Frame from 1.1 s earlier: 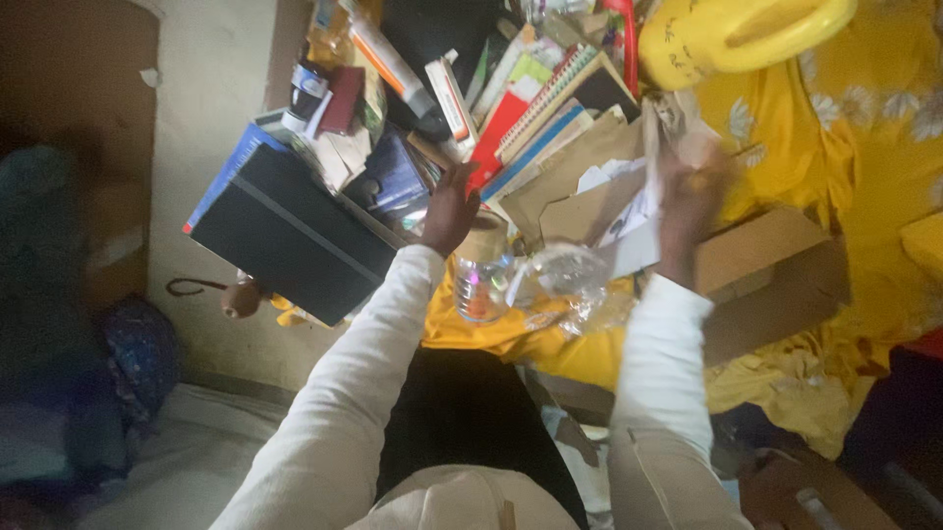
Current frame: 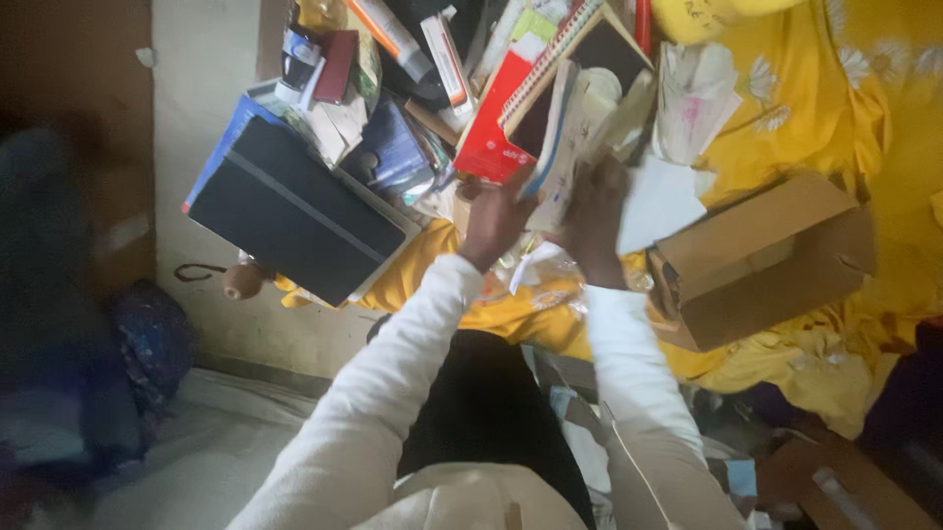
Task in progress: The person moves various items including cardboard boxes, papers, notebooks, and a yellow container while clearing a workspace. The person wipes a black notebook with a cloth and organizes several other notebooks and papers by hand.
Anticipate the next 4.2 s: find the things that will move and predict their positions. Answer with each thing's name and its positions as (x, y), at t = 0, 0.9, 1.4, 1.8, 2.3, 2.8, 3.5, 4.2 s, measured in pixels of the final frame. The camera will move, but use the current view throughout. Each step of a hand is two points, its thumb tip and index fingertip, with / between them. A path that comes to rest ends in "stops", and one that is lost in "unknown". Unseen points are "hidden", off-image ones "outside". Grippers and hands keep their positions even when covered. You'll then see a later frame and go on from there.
pale booklet with blue spine: (557, 135) (357, 252) (365, 257) (367, 259) (391, 284) (396, 235) (388, 120) (388, 120)
yellow spiral notebook: (551, 68) (635, 90) (629, 150) (646, 143) (646, 143) (646, 143) (649, 155) (437, 175)
black notebook with white disc design: (592, 85) (592, 85) (592, 85) (592, 85) (592, 85) (592, 85) (574, 158) (364, 270)
stack of green and red folders: (501, 115) (501, 115) (501, 115) (550, 89) (630, 158) (493, 94) stops
brown paper envelope: (619, 130) (509, 218) stops
left hand: (539, 197)/(531, 166) (328, 302)/(330, 282) (342, 293)/(342, 279) (347, 305)/(348, 294) (357, 322)/(360, 307) (356, 283)/(364, 269) (391, 200)/(380, 182) (387, 246)/(385, 215)
right hand: (540, 233)/(584, 161) (574, 140)/(615, 97) (586, 173)/(634, 148) (518, 115)/(585, 68) (650, 182)/(682, 158) (639, 192)/(659, 190) (644, 236)/(654, 218) (460, 220)/(472, 190)

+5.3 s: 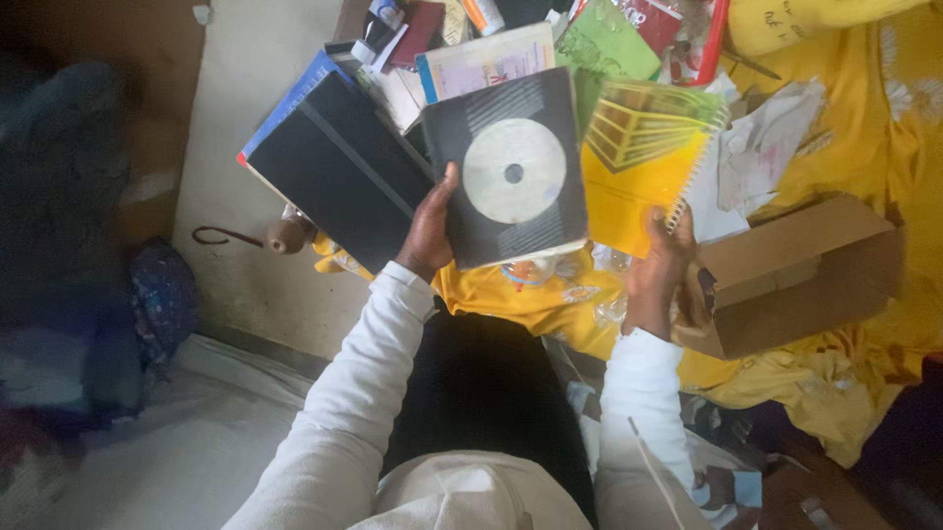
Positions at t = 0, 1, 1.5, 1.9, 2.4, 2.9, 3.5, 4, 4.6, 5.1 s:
pale booklet with blue spine: (486, 65) (486, 65) (486, 65) (486, 65) (486, 65) (486, 65) (486, 65) (486, 65) (490, 107) (409, 155)
yellow spiral notebook: (648, 165) (512, 195) (483, 204) (481, 204) (526, 189) (526, 194) (518, 188) (474, 216) (376, 249) (337, 280)
black notebook with white disc design: (508, 169) (442, 183) (424, 183) (417, 173) hidden hidden hidden hidden hidden hidden
left hand: (446, 170)/(472, 163) (451, 194)/(471, 190) (457, 205)/(464, 186) (441, 193)/(456, 185) (383, 206)/(398, 185) (453, 269)/(484, 286) (474, 291)/(501, 319) (445, 217)/(446, 202) (358, 266)/(356, 256) (317, 303)/(330, 290)
right hand: (652, 210)/(669, 189) (545, 224)/(569, 197) (517, 236)/(539, 187) (509, 230)/(535, 187) (545, 220)/(566, 180) (546, 221)/(573, 186) (540, 218)/(561, 189) (503, 224)/(514, 196) (536, 113)/(552, 103) (446, 217)/(454, 187)

